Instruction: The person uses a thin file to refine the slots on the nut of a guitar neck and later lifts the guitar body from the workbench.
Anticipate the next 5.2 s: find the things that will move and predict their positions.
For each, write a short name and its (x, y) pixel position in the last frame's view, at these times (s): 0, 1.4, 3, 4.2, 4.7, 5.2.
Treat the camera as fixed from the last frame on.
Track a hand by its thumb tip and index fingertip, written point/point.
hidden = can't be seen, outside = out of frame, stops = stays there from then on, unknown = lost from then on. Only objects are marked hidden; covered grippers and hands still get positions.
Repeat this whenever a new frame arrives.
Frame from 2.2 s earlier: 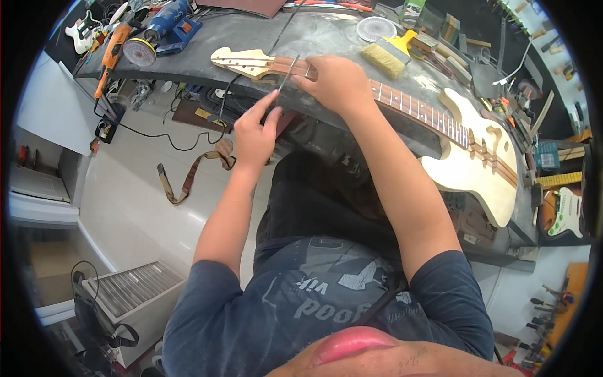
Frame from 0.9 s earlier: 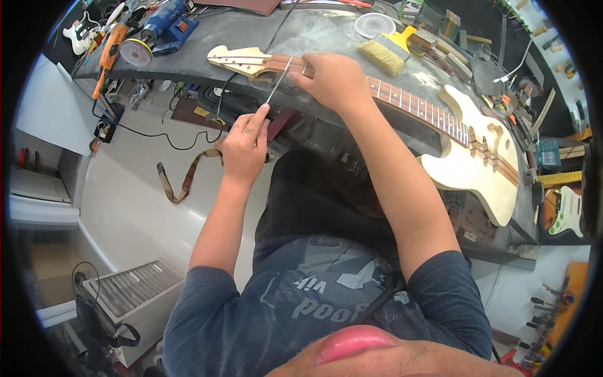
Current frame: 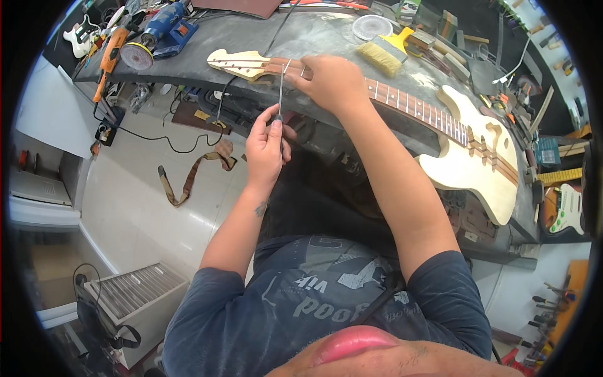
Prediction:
thin metal file with black handle: (280, 107) (279, 109) (307, 116) (313, 122) (327, 99) (321, 104)
left hand: (278, 117)/(280, 103) (276, 118)/(278, 107) (300, 129)/(306, 115) (304, 129)/(311, 114) (326, 117)/(325, 99) (317, 120)/(318, 102)
right hand: (291, 75)/(313, 71) (290, 75)/(313, 71) (323, 81)/(341, 73) (334, 87)/(348, 71) (337, 90)/(351, 78) (333, 87)/(350, 75)

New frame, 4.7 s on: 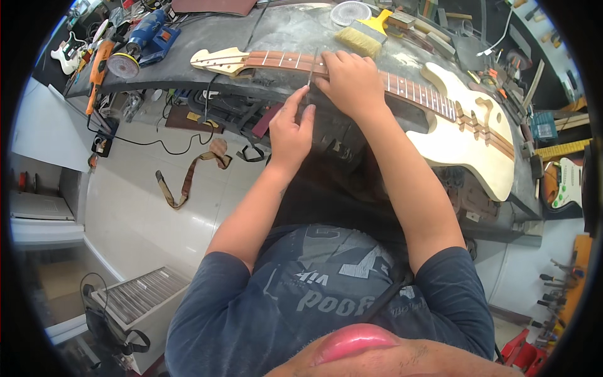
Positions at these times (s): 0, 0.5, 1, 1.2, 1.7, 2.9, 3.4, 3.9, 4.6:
thin metal file with black handle: (308, 87) (303, 92) (303, 111) (305, 110) (295, 97) (305, 90) (304, 113) (298, 96) (305, 112)
left hand: (309, 105)/(306, 87) (300, 108)/(299, 90) (299, 120)/(302, 104) (307, 120)/(306, 101) (291, 118)/(295, 98) (303, 109)/(302, 91) (297, 123)/(302, 108) (296, 114)/(298, 96) (301, 119)/(303, 107)

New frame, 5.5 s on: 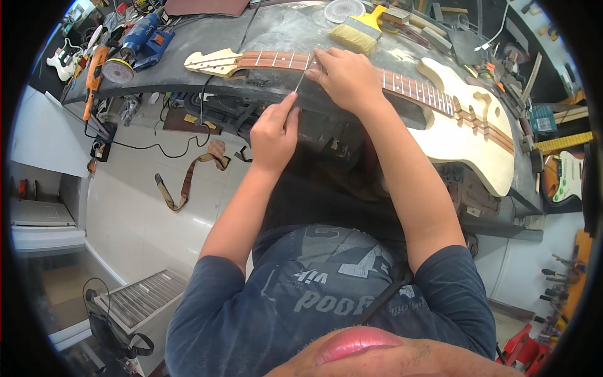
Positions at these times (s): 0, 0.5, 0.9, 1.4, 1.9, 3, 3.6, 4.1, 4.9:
thin metal file with black handle: (297, 90) (301, 111) (302, 85) (302, 84) (294, 99) (300, 77) (291, 106) (300, 76) (300, 88)
left hand: (296, 105)/(296, 88) (296, 121)/(300, 110) (302, 100)/(297, 87) (304, 102)/(299, 86) (294, 117)/(293, 101) (301, 90)/(298, 78) (290, 125)/(289, 109) (301, 95)/(300, 82) (297, 110)/(297, 93)

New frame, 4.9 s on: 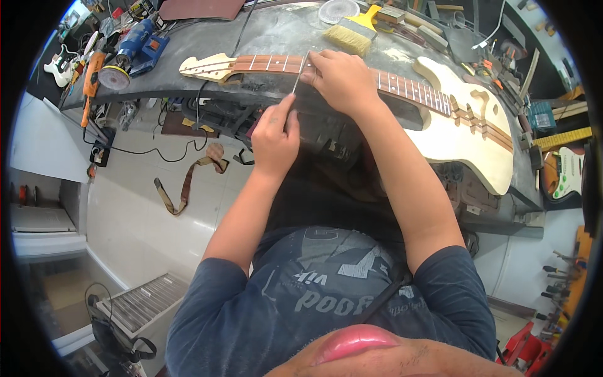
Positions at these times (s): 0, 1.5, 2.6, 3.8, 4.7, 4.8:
thin metal file with black handle: (294, 90) (294, 110) (286, 107) (295, 90) (301, 115) (302, 111)
left hand: (292, 113)/(292, 95) (295, 126)/(295, 108) (281, 113)/(285, 98) (296, 110)/(293, 91) (295, 124)/(298, 110) (300, 118)/(302, 104)

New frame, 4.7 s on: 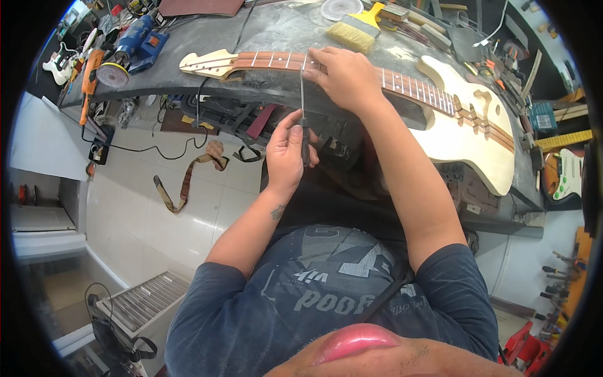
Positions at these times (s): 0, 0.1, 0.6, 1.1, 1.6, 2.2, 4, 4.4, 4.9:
thin metal file with black handle: (303, 113) (304, 109) (283, 116) (285, 131) (284, 122) (332, 41) stops
unfinished wooden electric guitar: (440, 100) (439, 99) (438, 99) (439, 99) (442, 100) (431, 99) (425, 107) (415, 126) (418, 129)
smartphone: hidden hidden hidden hidden hidden (524, 33) (524, 33) (513, 28) (512, 28)
left hand: (298, 122)/(300, 108) (302, 116)/(304, 102) (285, 134)/(283, 118) (283, 146)/(283, 130) (283, 139)/(281, 120) (317, 44)/(321, 31) (321, 84)/(313, 61) (328, 93)/(321, 79) (330, 99)/(321, 85)
right hand: (306, 68)/(314, 57) (307, 66)/(314, 55) (305, 63)/(314, 58) (304, 68)/(312, 56) (368, 92)/(362, 64) (426, 104)/(433, 85) (464, 79)/(463, 68) (509, 43)/(515, 25) (512, 46)/(512, 27)

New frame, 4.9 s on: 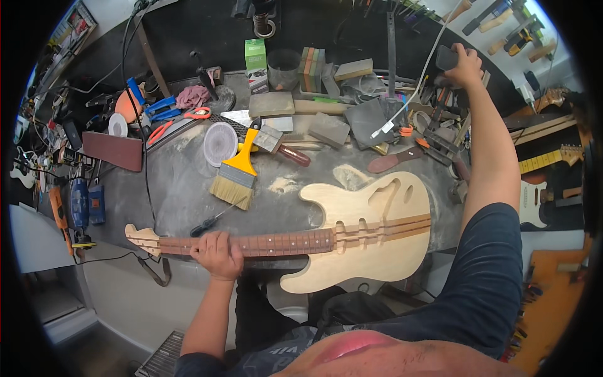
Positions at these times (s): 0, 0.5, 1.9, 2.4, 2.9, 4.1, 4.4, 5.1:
unfinished wooden electric guitar: (316, 241) (315, 242) (317, 240) (315, 234) (290, 234) hidden hidden (326, 227)
left hand: (235, 243)/(225, 231) (234, 244)/(225, 232) (238, 240)/(229, 229) (241, 231)/(232, 223) (217, 285)/(216, 287) outside outside (279, 341)/(288, 335)
right hand: (449, 71)/(451, 45) (448, 68)/(459, 48) (442, 93)/(471, 82) (366, 224)/(371, 207) (286, 244)/(299, 239) (106, 346)/(106, 342) (119, 371)/(117, 367) outside

